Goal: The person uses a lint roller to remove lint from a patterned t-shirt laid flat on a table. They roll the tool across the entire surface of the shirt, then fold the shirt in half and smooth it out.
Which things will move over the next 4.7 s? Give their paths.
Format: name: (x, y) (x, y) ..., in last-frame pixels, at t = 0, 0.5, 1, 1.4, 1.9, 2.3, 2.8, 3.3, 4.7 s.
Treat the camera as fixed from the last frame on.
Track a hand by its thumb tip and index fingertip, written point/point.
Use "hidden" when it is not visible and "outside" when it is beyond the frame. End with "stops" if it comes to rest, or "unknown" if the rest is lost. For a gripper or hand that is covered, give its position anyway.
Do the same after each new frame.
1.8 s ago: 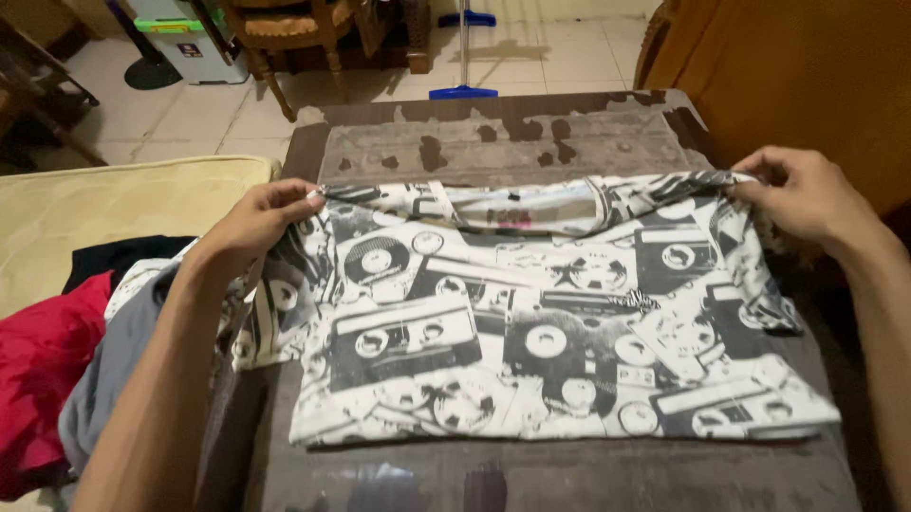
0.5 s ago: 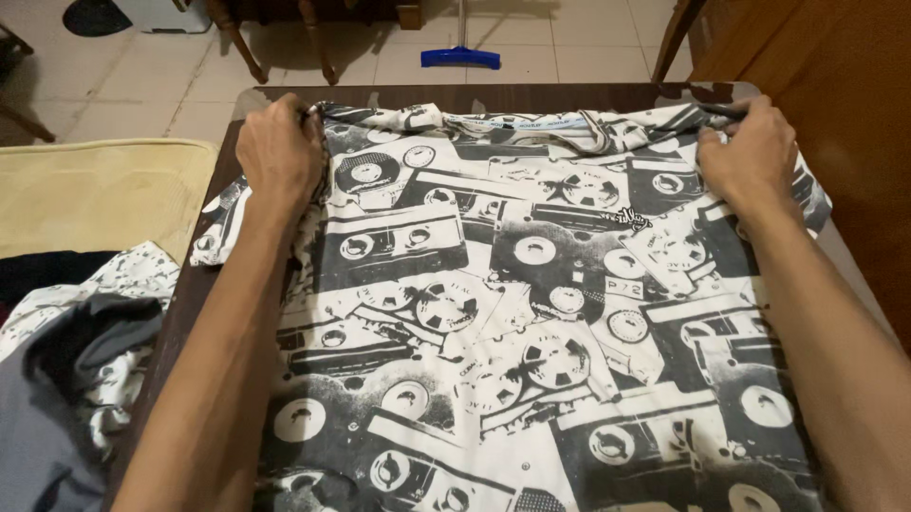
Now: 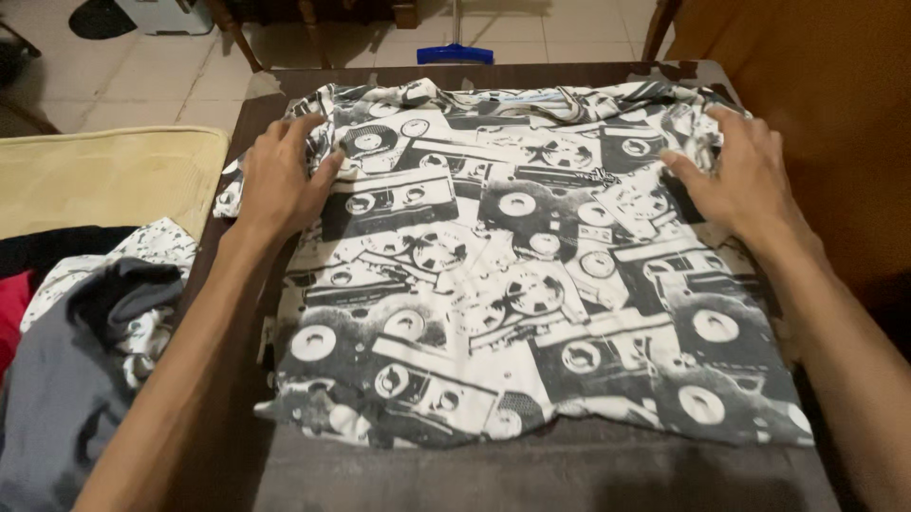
black and white cassette-print t-shirt: (512, 292) (496, 294) (496, 294) (496, 294) (497, 303) (496, 302) (506, 310) (508, 307) (500, 314)
left hand: (337, 158)/(317, 119) (279, 336)/(238, 321) (267, 447)/(226, 448) (249, 468)/(222, 467) (258, 499)/(253, 499) (254, 507)/(251, 498) (209, 484)/(203, 483) (232, 442)/(226, 459) outside
right hand: (666, 164)/(717, 112) (721, 336)/(782, 286) (726, 430)/(777, 394) (769, 432)/(799, 411) (761, 455)/(763, 449) (754, 488)/(767, 479) (838, 444)/(837, 432) outside/(827, 463) outside/(816, 508)

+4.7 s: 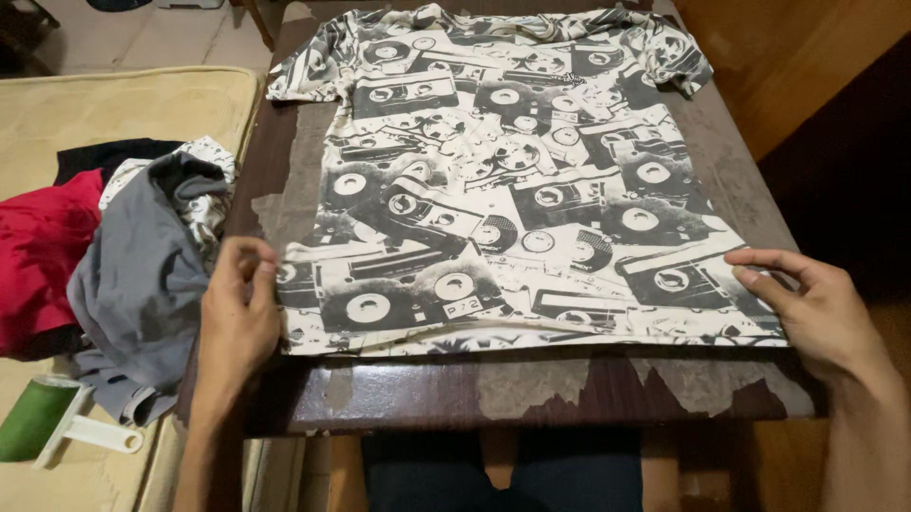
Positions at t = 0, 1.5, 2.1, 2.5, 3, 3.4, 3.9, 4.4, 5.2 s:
black and white cassette-print t-shirt: (498, 164) (527, 184) (542, 195) (545, 193) (556, 194) (554, 193) (549, 195) (558, 196) (545, 193)
left hand: (268, 262)/(268, 254) (542, 358)/(546, 299) (594, 368)/(599, 331) (706, 383)/(709, 362) (721, 373)/(715, 363) (736, 402)/(737, 373) (759, 389)/(762, 374) (726, 404)/(739, 379) (587, 375)/(584, 364)
right hand: (740, 275)/(730, 266) (771, 316)/(780, 307) (809, 312)/(798, 317) (788, 331)/(796, 325) (785, 347)/(800, 320) (793, 345)/(809, 320) (784, 346)/(807, 322) (782, 364)/(792, 355) (700, 383)/(708, 368)

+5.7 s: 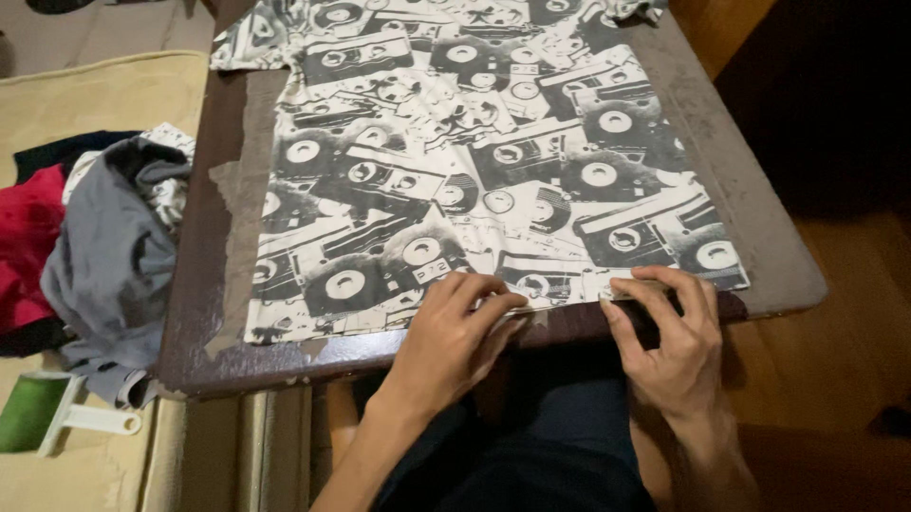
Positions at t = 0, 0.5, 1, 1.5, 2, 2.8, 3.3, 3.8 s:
black and white cassette-print t-shirt: (467, 121) (460, 131) (446, 131) (446, 134) (430, 140) (435, 140) (452, 124) (452, 124)
left hand: (517, 327)/(518, 305) (436, 331)/(434, 309) (412, 331)/(410, 317) (355, 323)/(342, 295) (247, 322)/(220, 318) (258, 296)/(250, 271) (336, 290)/(302, 233) (361, 280)/(300, 217)
right hand: (611, 309)/(620, 283) (516, 323)/(515, 301) (511, 319)/(512, 308) (487, 319)/(487, 304) (449, 338)/(441, 317) (483, 314)/(482, 294) (608, 239)/(654, 195) (612, 228)/(669, 185)

